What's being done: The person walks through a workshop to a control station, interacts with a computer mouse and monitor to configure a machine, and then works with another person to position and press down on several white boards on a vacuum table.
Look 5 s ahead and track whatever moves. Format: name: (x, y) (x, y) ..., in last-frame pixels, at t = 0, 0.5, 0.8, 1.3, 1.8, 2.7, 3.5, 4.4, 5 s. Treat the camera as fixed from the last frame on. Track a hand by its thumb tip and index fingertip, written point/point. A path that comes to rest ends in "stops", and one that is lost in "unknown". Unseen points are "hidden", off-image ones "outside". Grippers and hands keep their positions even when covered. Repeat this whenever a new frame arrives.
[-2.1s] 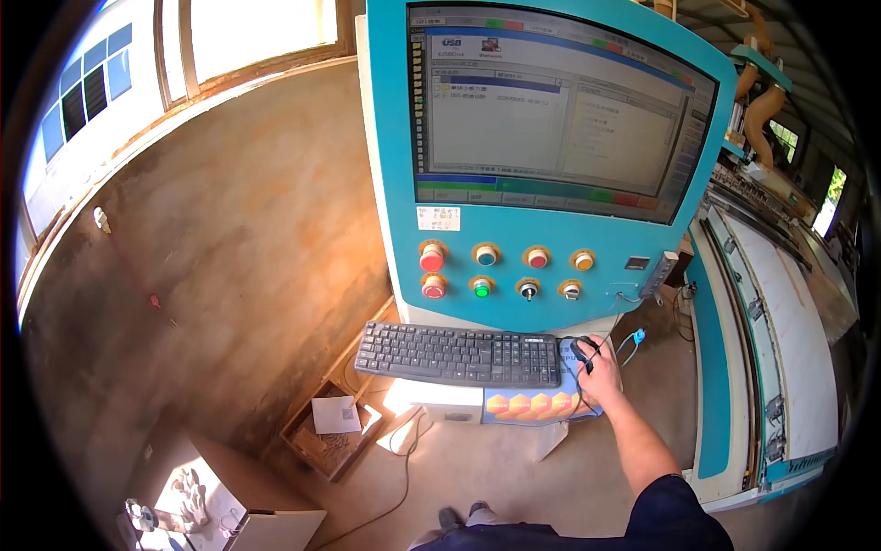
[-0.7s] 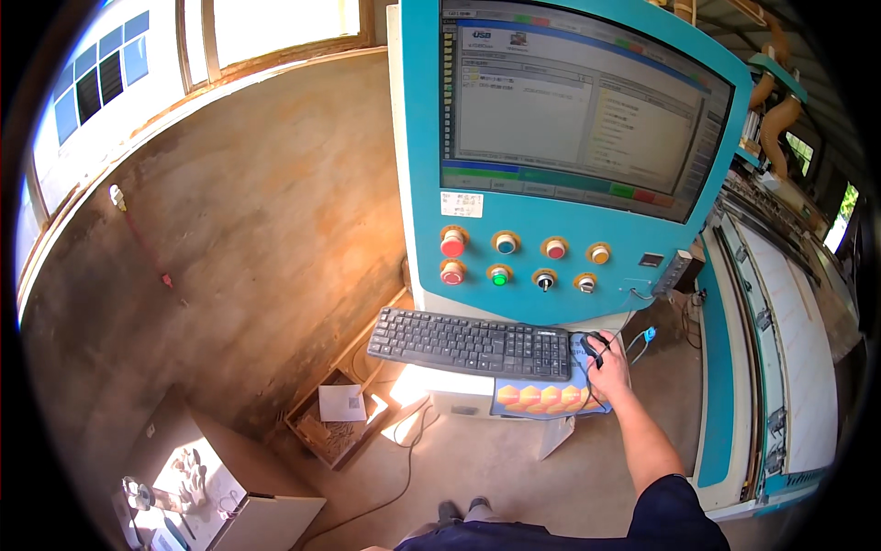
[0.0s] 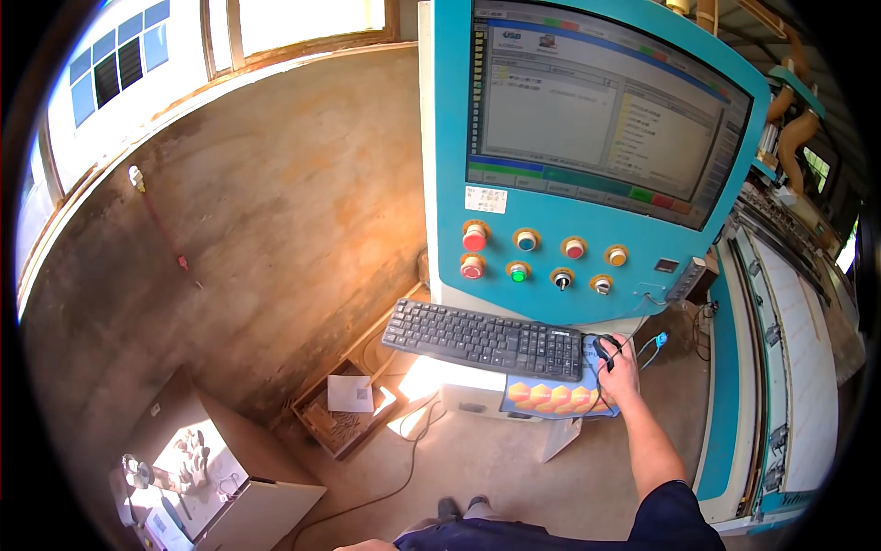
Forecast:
left hand: outside outside outside outside outside (404, 524)/(397, 507) unknown

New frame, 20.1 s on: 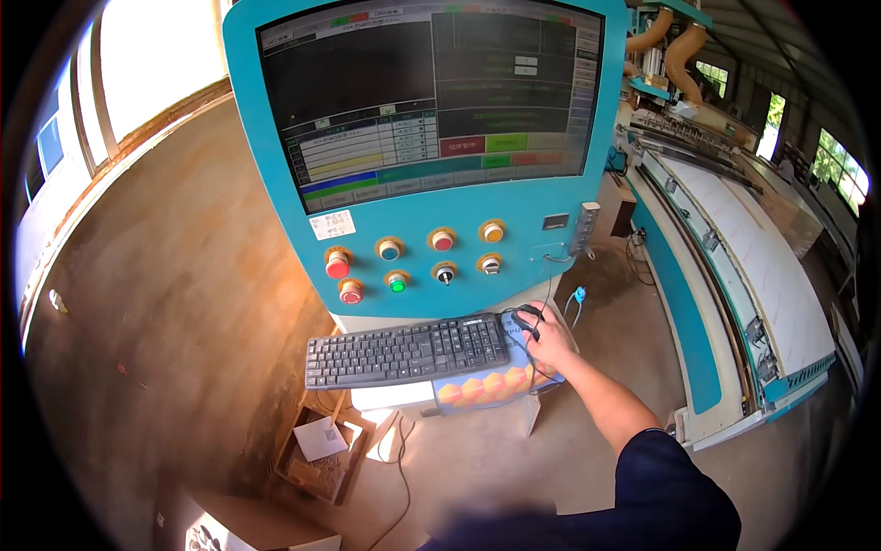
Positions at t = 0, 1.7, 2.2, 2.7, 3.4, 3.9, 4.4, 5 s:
pair of white work gloves: (202, 540) (202, 540) (202, 540) (202, 540) (202, 540) (202, 540) (212, 539) outside
small white paper slip: hidden hidden hidden (414, 533) outside outside outside outside
right hand: (526, 333)/(521, 315) (524, 335)/(518, 316) (524, 335)/(518, 317) (525, 336)/(523, 313) (564, 292)/(562, 276) (560, 520)/(555, 510) outside outside

